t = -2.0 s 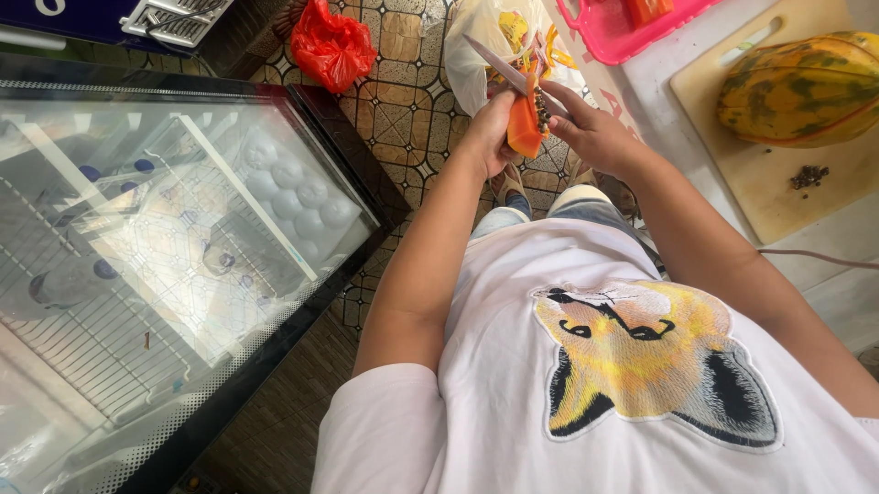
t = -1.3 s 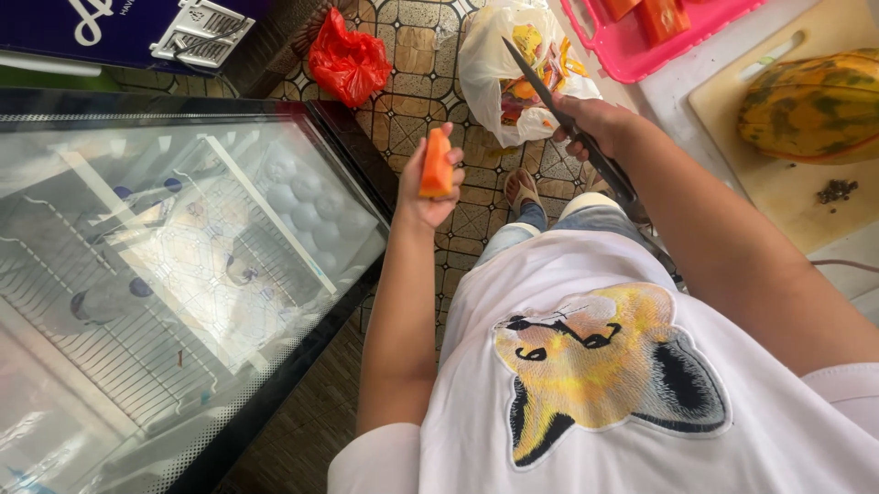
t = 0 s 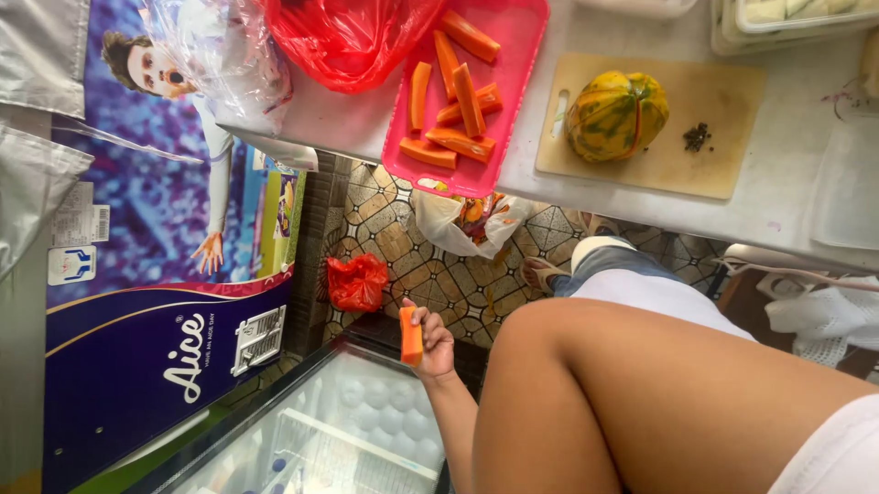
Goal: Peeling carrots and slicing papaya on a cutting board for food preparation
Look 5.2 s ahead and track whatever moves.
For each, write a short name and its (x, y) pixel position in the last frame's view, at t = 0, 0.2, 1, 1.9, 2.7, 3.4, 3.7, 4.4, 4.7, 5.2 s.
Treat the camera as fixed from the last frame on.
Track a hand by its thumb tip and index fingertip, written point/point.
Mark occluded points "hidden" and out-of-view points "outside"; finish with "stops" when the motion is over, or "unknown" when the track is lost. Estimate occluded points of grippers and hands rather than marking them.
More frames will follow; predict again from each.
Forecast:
black-handled kitchen knife: hidden hidden (443, 313) (433, 298) (463, 308) (474, 255) (475, 286) (447, 359) (441, 349) (432, 334)
short orange papaya slice: (411, 335) (410, 320) (437, 271) (452, 289) (482, 325) (482, 360) (468, 334) (446, 311) (442, 312) (445, 320)
left hand: (401, 317)/(404, 300) (393, 310)/(397, 292) (411, 260)/(420, 255) (419, 271)/(431, 263) (450, 298)/(465, 295) (456, 343)/(464, 337) (443, 319)/(448, 313) (425, 298)/(428, 291) (417, 301)/(423, 292) (412, 305)/(421, 295)

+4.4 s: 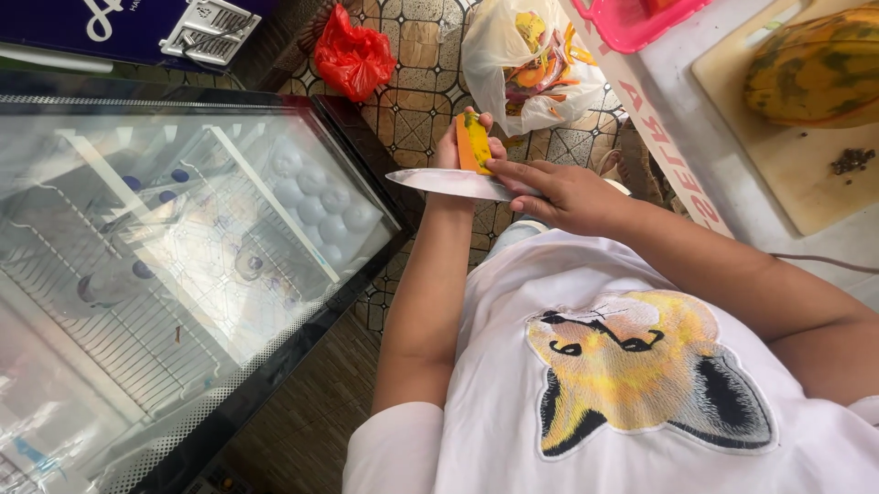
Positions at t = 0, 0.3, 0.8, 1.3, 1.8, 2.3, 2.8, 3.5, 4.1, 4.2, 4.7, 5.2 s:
black-handled kitchen knife: (474, 185) (473, 171) (472, 150) (476, 126) (484, 123) (542, 139) (549, 100) (495, 110) (499, 95) (510, 83) (506, 54) (630, 80)
short orange papaya slice: (472, 144) (473, 141) (481, 149) (494, 159) (492, 167) (485, 177) (478, 178) (505, 156) (494, 168) (483, 170) (436, 220) (519, 94)
left hand: (460, 115)/(472, 109) (456, 110)/(471, 104) (459, 107)/(478, 103) (468, 104)/(489, 103) (472, 122)/(494, 119) (469, 136)/(492, 141) (494, 181)/(485, 133) (520, 164)/(507, 130) (517, 169)/(516, 129) (504, 168)/(504, 131) (451, 212)/(448, 182) (539, 78)/(538, 69)
right hand: (509, 199)/(485, 161) (510, 190)/(488, 150) (511, 171)/(492, 130) (512, 149)/(492, 109) (515, 145)/(500, 120) (538, 117)/(529, 129) (528, 70)/(527, 93) (513, 132)/(506, 104) (517, 124)/(517, 75) (527, 117)/(518, 68) (515, 86)/(529, 40) (637, 115)/(643, 66)

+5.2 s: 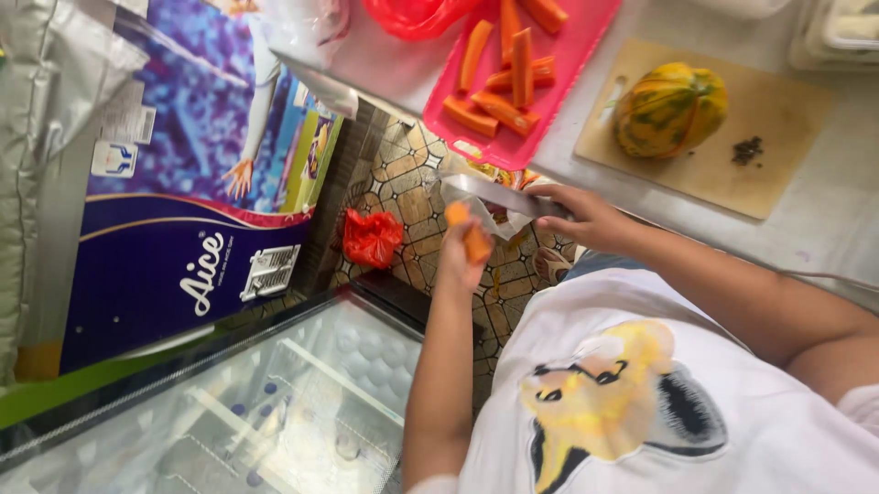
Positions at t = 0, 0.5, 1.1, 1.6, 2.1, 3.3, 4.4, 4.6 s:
black-handled kitchen knife: (519, 202) (798, 159) (791, 89) (736, 88) (694, 90) (750, 137) outside outside
short orange papaya slice: (468, 232) (579, 25) (580, 11) outside stops
long orange papaya wedge: hidden hidden hidden hidden hidden (705, 155) (816, 138) (780, 141)
left hand: (473, 219)/(472, 211) (563, 36)/(559, 8) (696, 157)/(683, 88) (666, 157)/(715, 92) (652, 156)/(672, 106) (670, 171)/(715, 86) (813, 107)/(824, 164) (784, 112)/(805, 149)
right hand: (535, 221)/(525, 188) (797, 194)/(806, 155) (729, 121)/(780, 99) (701, 125)/(738, 117) (681, 136)/(723, 93) (719, 174)/(747, 152) outside/(878, 91) outside

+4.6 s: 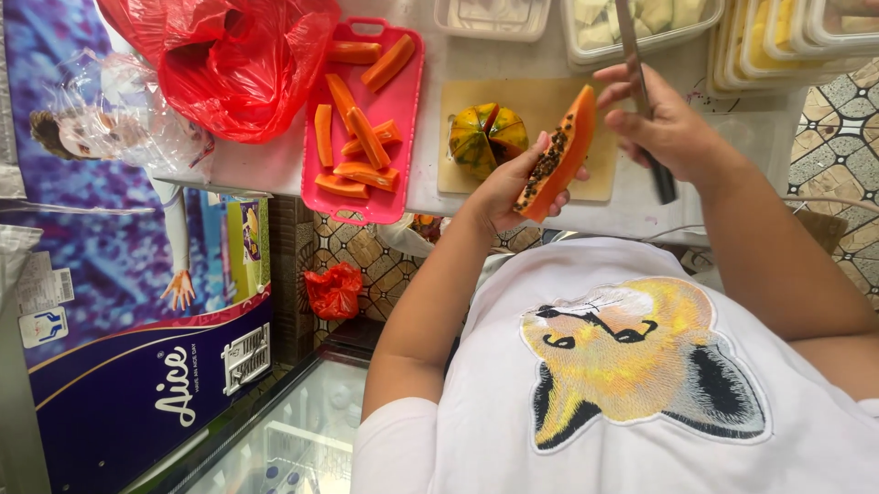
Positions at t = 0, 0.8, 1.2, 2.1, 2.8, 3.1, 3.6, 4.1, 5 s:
black-handled kitchen knife: (641, 93) (565, 202) (565, 198) (567, 195) (449, 297) (408, 315) (392, 280) (382, 269) (421, 239)
long orange papaya wedge: (558, 155) (560, 157) (558, 153) (572, 176) (454, 278) (413, 289) (403, 277) (403, 277) (401, 283)
left hand: (547, 134)/(582, 153) (556, 150)/(577, 162) (547, 147)/(567, 157) (567, 161)/(574, 166) (441, 267)/(465, 268) (398, 285)/(422, 283) (394, 272)/(410, 270) (393, 268)/(408, 268) (390, 282)/(412, 278)
right hand: (608, 114)/(598, 83) (591, 223)/(582, 182) (589, 219)/(576, 184) (597, 218)/(584, 187) (477, 303)/(455, 280) (427, 318)/(409, 299) (407, 285)/(396, 268) (399, 274)/(390, 258) (411, 243)/(423, 234)

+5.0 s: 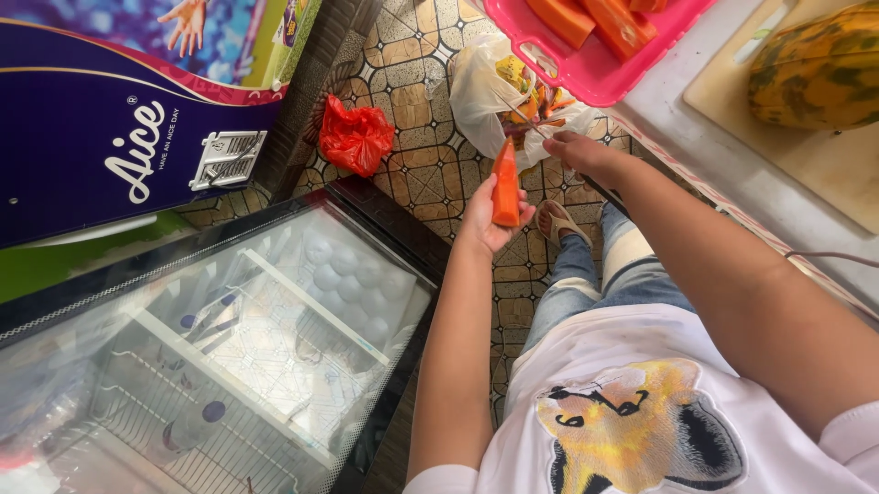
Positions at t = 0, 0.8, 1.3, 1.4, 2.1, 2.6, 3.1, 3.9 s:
black-handled kitchen knife: (552, 143) (552, 194) (527, 272) (530, 290) (536, 296) (552, 274) (555, 248) (597, 251)
long orange papaya wedge: (505, 184) (511, 231) (514, 201) (521, 208) (536, 227) (555, 238) (557, 242) (566, 257)
left hand: (497, 175)/(518, 185) (506, 219)/(520, 212) (481, 174)/(511, 182) (490, 167)/(512, 180) (520, 179)/(516, 186) (550, 194)/(536, 186) (533, 194)/(549, 191) (565, 215)/(577, 209)
right hand: (543, 141)/(552, 136) (553, 203)/(540, 198) (551, 298)/(543, 241) (560, 312)/(549, 255) (576, 318)/(562, 266) (595, 306)/(578, 249) (592, 282)/(573, 233) (581, 235)/(558, 211)

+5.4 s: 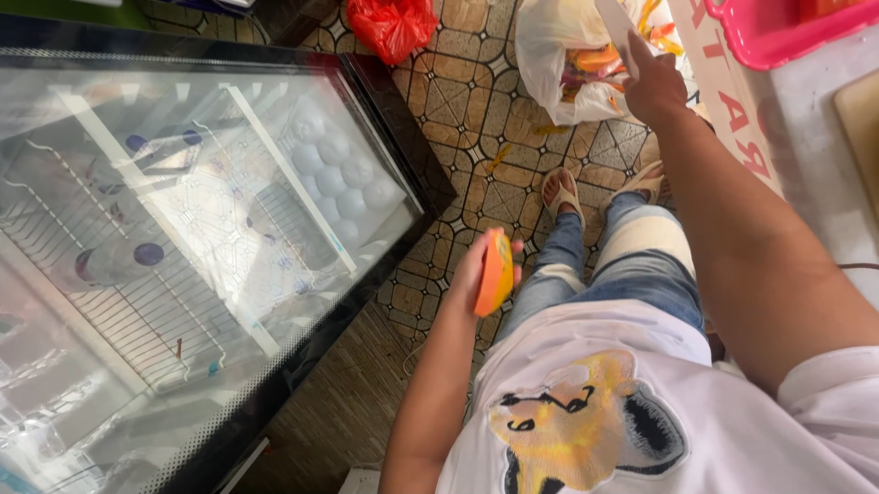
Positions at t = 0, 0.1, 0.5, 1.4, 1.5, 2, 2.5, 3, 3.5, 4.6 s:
black-handled kitchen knife: (626, 41) (609, 42) (507, 252) (548, 237) (552, 233) (570, 214) (592, 186) (621, 204) (627, 129) (525, 198)
long orange papaya wedge: (493, 272) (497, 259) (515, 183) (547, 188) (554, 191) (574, 220) (575, 227) (536, 245) (497, 257) (536, 217)
left hand: (492, 230)/(506, 235) (494, 216)/(506, 224) (510, 144)/(514, 144) (548, 139)/(547, 123) (553, 139)/(556, 123) (568, 151)/(595, 148) (572, 155)/(608, 156) (540, 194)/(566, 202) (490, 211)/(515, 209) (518, 166)/(533, 157)
right hand: (630, 78)/(632, 28) (609, 79)/(609, 60) (536, 279)/(526, 208) (584, 272)/(587, 202) (586, 272)/(590, 200) (606, 257)/(612, 184) (625, 232)/(625, 170) (614, 170)/(606, 161) (616, 91)/(602, 108) (557, 219)/(549, 162)

